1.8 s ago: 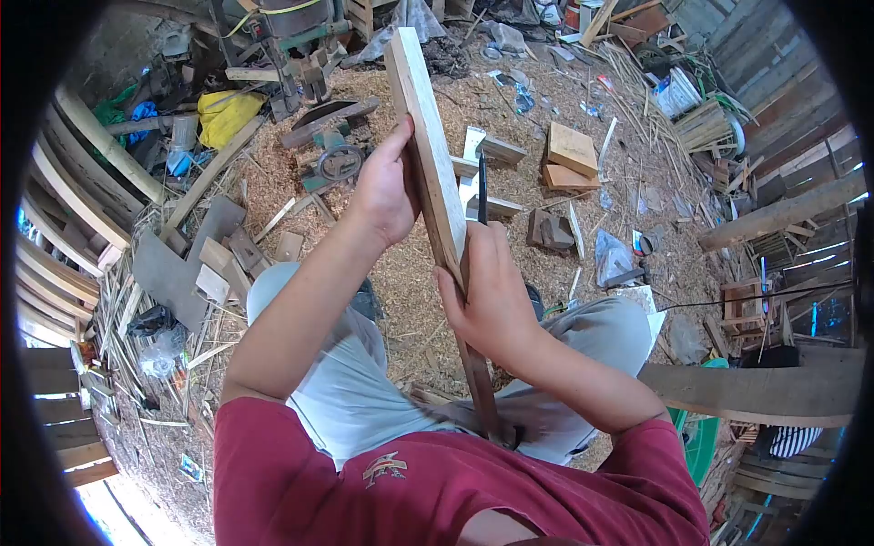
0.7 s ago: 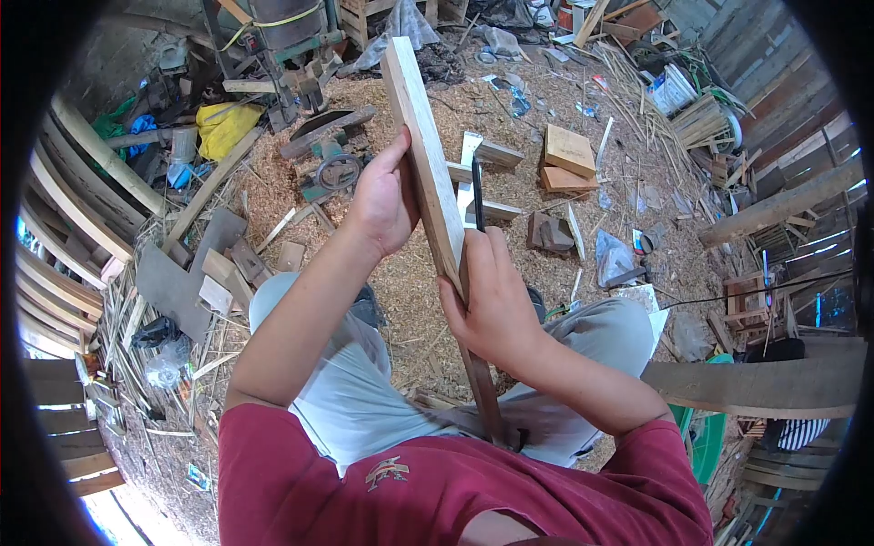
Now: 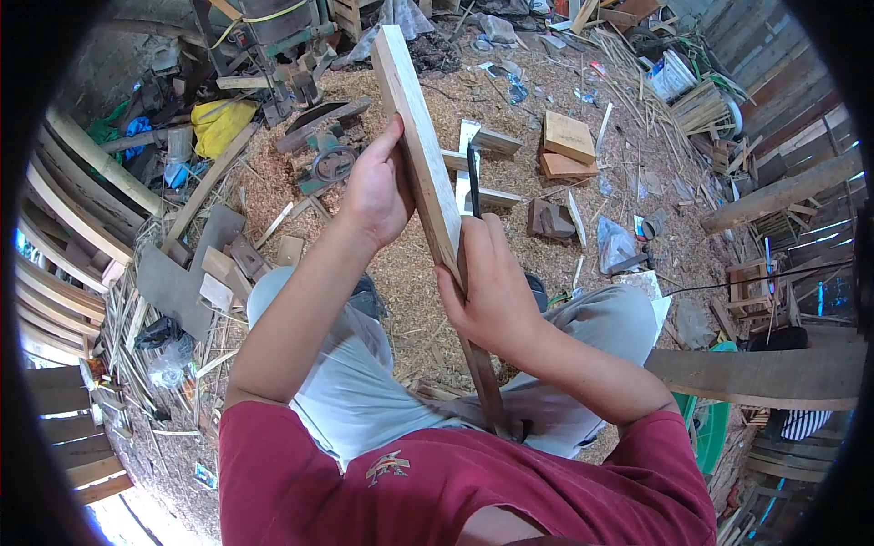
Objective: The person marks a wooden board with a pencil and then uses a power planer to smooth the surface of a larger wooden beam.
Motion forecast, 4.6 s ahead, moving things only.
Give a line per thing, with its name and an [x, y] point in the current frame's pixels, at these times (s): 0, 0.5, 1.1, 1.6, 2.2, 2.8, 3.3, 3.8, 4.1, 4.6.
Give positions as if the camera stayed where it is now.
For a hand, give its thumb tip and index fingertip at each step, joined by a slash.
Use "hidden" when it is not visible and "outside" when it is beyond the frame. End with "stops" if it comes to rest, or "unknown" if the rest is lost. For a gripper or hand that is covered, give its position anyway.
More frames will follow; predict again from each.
short pale wooden board: [430, 175] [432, 180] [437, 192] [429, 197] [426, 179] [423, 183] [423, 182] [425, 191] [421, 189] [430, 191]
long dark wooden board: [433, 246] [433, 248] [439, 274] [481, 371] [487, 394] [479, 400] [481, 408] [492, 424] [489, 420] [489, 438]
black pencil: [474, 188] [472, 189] [479, 219] [513, 216] [580, 142] outside [438, 28] outside outside outside
left hand: [389, 112]/[423, 125] [426, 127]/[419, 129] [427, 126]/[416, 125] [414, 126]/[432, 119] [417, 130]/[444, 110] [416, 127]/[437, 108] [413, 126]/[445, 95] [414, 133]/[444, 113] [409, 135]/[436, 110] [422, 146]/[455, 109]
right hand: [449, 271]/[464, 228] [449, 271]/[464, 229] [457, 298]/[468, 245] [470, 297]/[490, 220] [534, 138]/[511, 95] [413, 7]/outside [409, 37]/[409, 13] outside outside outside

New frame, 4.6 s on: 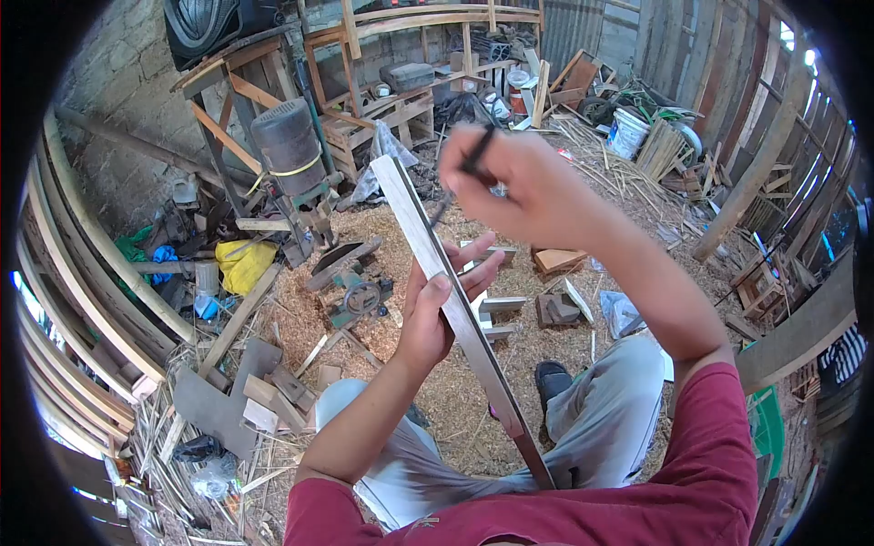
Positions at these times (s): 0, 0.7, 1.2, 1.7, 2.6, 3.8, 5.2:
short pale wooden board: [455, 300] [440, 298] [452, 285] [486, 234] [460, 281] stops
long dark wooden board: [529, 450] [511, 438] [527, 411] [464, 311] [463, 325] stops
black pencil: [470, 164] [514, 390] [517, 295] [528, 262] [503, 288] [507, 293] [506, 295]
left hand: [446, 274]/[458, 247] [427, 269]/[448, 248] [443, 261]/[450, 244] [415, 247]/[450, 242] [406, 253]/[434, 241] [422, 253]/[433, 244] [422, 255]/[442, 249]
right hand: [458, 189]/[462, 185] [542, 410]/[528, 398] [492, 342]/[495, 323] [505, 312]/[521, 303] [481, 336]/[496, 325] [469, 345]/[482, 315] [469, 343]/[483, 309]

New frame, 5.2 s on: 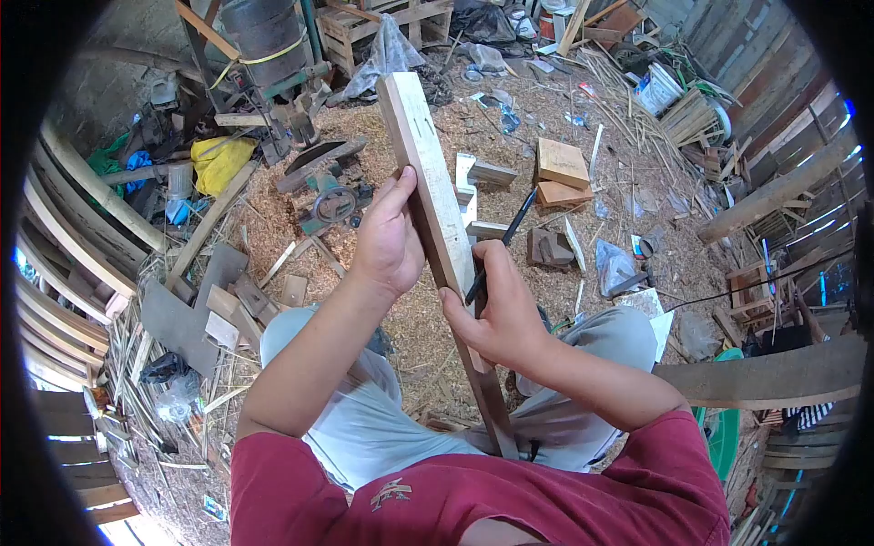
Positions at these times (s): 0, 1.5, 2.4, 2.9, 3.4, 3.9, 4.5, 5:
short pale wooden board: [440, 212] [442, 202] [444, 220] [454, 232] [449, 234] [451, 235] [448, 230] [439, 228]
long dark wooden board: [438, 273] [437, 261] [438, 275] [450, 294] [448, 300] [447, 292] [446, 290] [511, 412]
black pencil: [507, 239] [507, 225] [504, 236] [505, 265] [502, 264] [504, 268] [495, 267] [500, 273]
left hand: [402, 167]/[430, 163] [403, 162]/[436, 157] [438, 174]/[438, 166] [449, 176]/[444, 171] [446, 180]/[442, 174] [448, 182]/[442, 172] [444, 185]/[443, 166] [433, 192]/[451, 143]
right hand: [447, 294]/[472, 251] [446, 282]/[472, 245] [445, 297]/[470, 256] [463, 327]/[491, 301] [459, 327]/[486, 303] [459, 332]/[488, 307] [467, 305]/[467, 303] [459, 333]/[467, 312]

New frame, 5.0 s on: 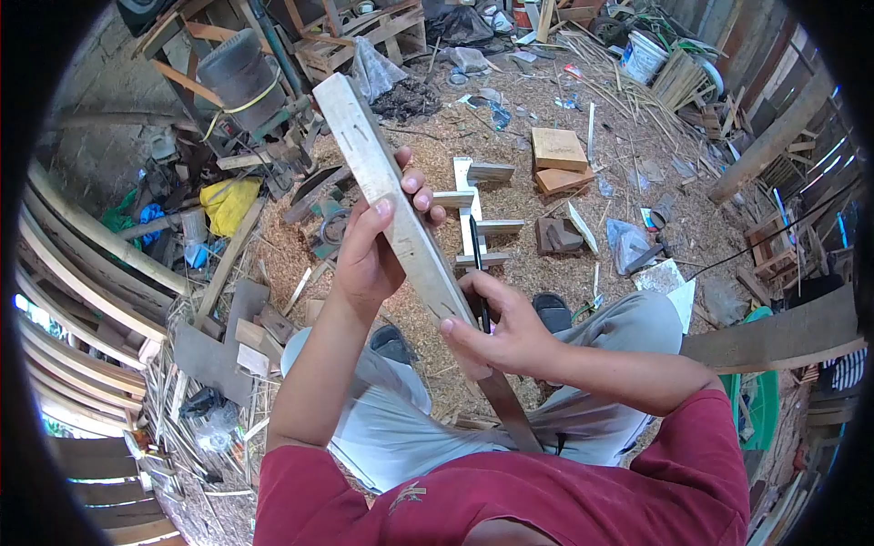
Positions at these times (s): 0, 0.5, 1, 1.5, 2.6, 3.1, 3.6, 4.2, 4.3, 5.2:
short pale wooden board: [407, 232] [407, 225] [378, 237] [374, 241] [381, 246] stops
long dark wooden board: [501, 399] [502, 395] [482, 403] [477, 410] [474, 422] [469, 424] [471, 421] [475, 422] stops
black pencil: [478, 265] [480, 258] [454, 260] [447, 266] [355, 128] [323, 121] [332, 141] [342, 147] [337, 133] [281, 47]
left hand: [387, 201]/[407, 152] [357, 169]/[385, 162] [319, 167]/[351, 160] [319, 172]/[345, 166] [326, 167]/[344, 157] stops
right hand: [443, 327]/[454, 307] [443, 319]/[453, 296] [423, 328]/[433, 304] [419, 337]/[430, 311] [335, 142]/[331, 118] [305, 140]/[304, 117] [311, 151]/[307, 129] [323, 158]/[320, 139] [319, 151]/[316, 132] [271, 81]/[293, 64]

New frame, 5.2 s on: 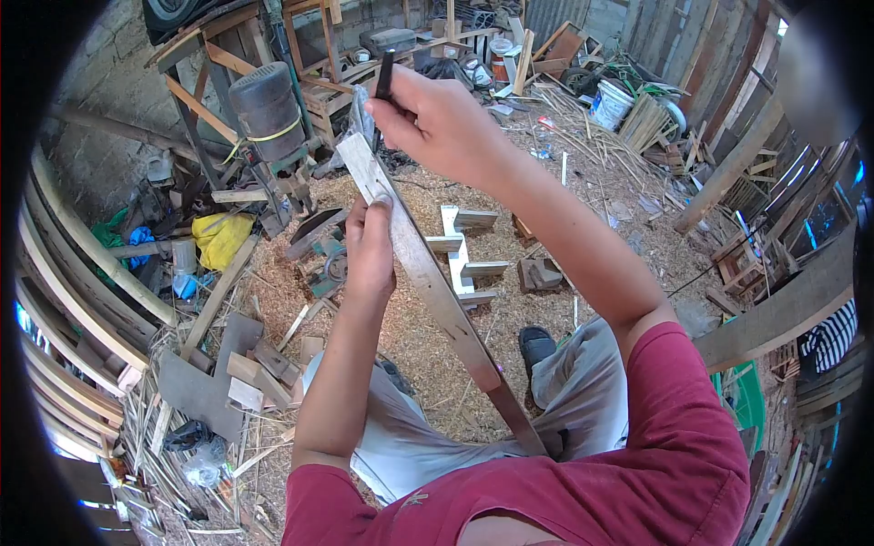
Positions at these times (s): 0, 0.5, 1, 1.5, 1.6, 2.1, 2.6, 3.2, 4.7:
black pencil: [382, 90] [465, 255] [520, 350] [529, 387] [530, 389] [547, 392] [493, 294] [415, 116] [537, 382]
left hand: [379, 196]/[388, 189] [379, 200]/[387, 189] [377, 196]/[391, 197] [370, 199]/[393, 204] [371, 199]/[392, 203] [375, 200]/[394, 203] [378, 198]/[394, 201] [386, 194]/[395, 190] [385, 199]/[405, 206]
right hand: [373, 116]/[388, 106] [446, 266]/[445, 250] [505, 359]/[502, 346] [528, 397]/[523, 385] [531, 404]/[528, 389] [535, 401]/[535, 390] [489, 309]/[488, 303] [403, 116]/[407, 123] [544, 401]/[538, 385]

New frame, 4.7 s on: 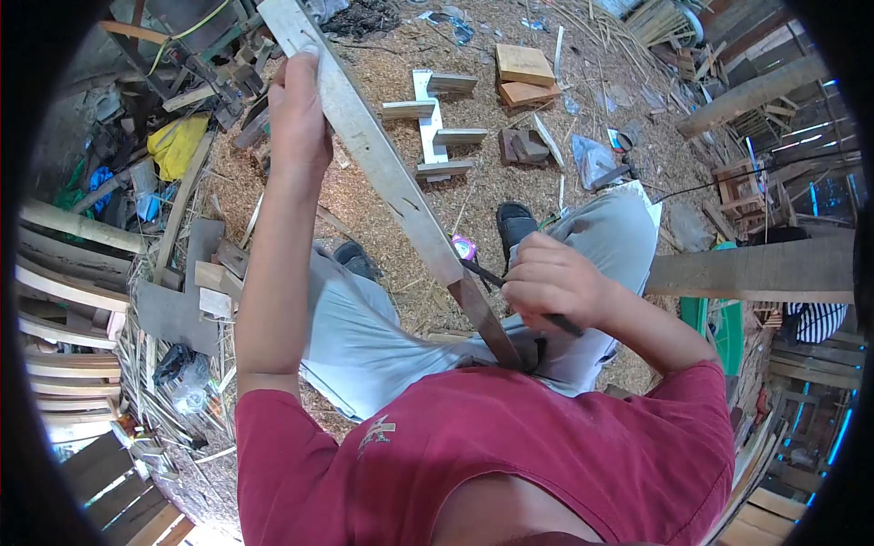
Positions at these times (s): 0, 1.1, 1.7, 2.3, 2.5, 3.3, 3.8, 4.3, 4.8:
short pale wooden board: [367, 145] [367, 144] [388, 152] [395, 158] [405, 163] [452, 205] [445, 206] [443, 194] [459, 228]
long dark wooden board: [478, 313] [489, 319] [497, 325] [435, 196] [438, 200] [462, 208] [504, 341] [467, 219] [401, 86]
black pencil: [505, 288] [459, 240] [459, 217] [453, 207] [454, 207] [479, 196] [487, 207] [498, 222] [515, 261]
left hand: [303, 54]/[335, 59] [307, 61]/[336, 65] [359, 61]/[347, 63] [366, 69]/[372, 70] [363, 80]/[383, 83] [422, 143]/[429, 129] [417, 145]/[422, 134] [410, 143]/[420, 133] [399, 145]/[403, 132]
right hand: [513, 312]/[506, 295] [436, 252]/[431, 239] [436, 250]/[444, 227] [456, 236]/[446, 221] [459, 235]/[448, 221] [477, 224]/[470, 214] [458, 269]/[477, 231] [461, 278]/[483, 244] [484, 320]/[501, 285]

